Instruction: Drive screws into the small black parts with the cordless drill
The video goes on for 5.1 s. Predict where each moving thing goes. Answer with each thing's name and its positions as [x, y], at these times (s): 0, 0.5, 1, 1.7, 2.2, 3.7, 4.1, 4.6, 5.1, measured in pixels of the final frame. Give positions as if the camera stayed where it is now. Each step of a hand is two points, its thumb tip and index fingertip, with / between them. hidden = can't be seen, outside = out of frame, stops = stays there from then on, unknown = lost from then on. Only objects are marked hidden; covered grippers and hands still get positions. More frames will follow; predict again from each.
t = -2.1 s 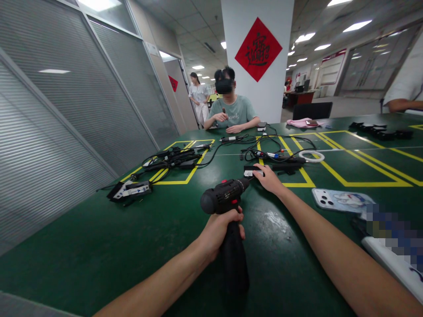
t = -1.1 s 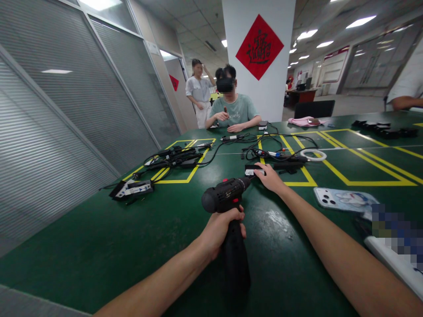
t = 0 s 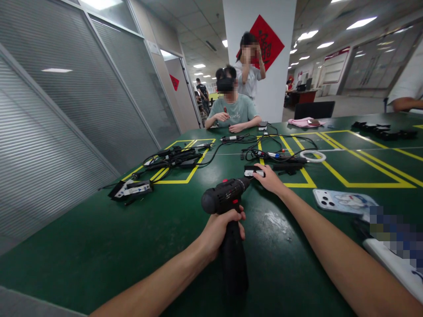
black cordless drill: [231, 225] [218, 222] [244, 258] [251, 259] stops
black plastic housing: [252, 169] [253, 168] [253, 171] [248, 170] [248, 169] [251, 176] [247, 173] [248, 174] [242, 174]
white plastic insert: [254, 173] [254, 172] [254, 173] [249, 174] [249, 173] [251, 171] [248, 168] [250, 170] [248, 166]
left hand: [240, 215]/[244, 210] [236, 222]/[239, 220] [238, 267]/[248, 243] [246, 244]/[253, 212] [250, 176]/[255, 171] [247, 175]/[249, 170] [247, 171]/[246, 170] [252, 179]/[248, 171] [242, 183]/[240, 170]
right hand: [255, 173]/[254, 165] [256, 174]/[255, 165] [261, 169]/[257, 164] [246, 177]/[250, 171] [256, 174]/[251, 172] [264, 171]/[260, 170] [256, 172]/[257, 179] [257, 170]/[259, 168] [256, 169]/[257, 164]

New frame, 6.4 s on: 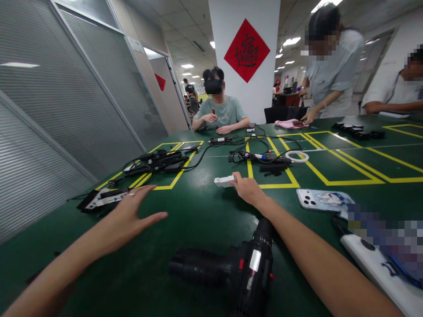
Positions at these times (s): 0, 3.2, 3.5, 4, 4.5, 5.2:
white plastic insert: [225, 181] [59, 259] stops
small black screws: hidden [255, 177] [239, 187] [229, 191] hidden hidden
right hand: [233, 182]/[234, 176] [250, 174]/[246, 171] [242, 191]/[230, 182] [233, 200]/[224, 190] [234, 202]/[226, 201] [228, 199]/[230, 200]

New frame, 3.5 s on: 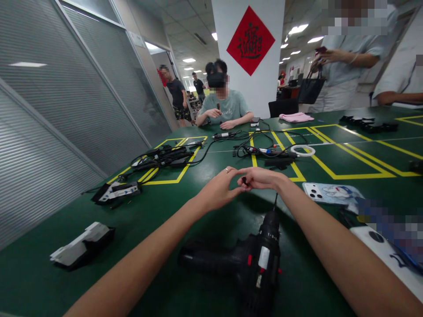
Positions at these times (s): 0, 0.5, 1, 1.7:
small black screws: [245, 180] [234, 184] hidden hidden
left hand: [245, 190]/[248, 176] [241, 190]/[244, 185] [239, 191]/[242, 188] [237, 188]/[236, 186]
right hand: [247, 183]/[235, 175] [238, 192]/[230, 183] [239, 195]/[232, 193] [233, 192]/[235, 193]

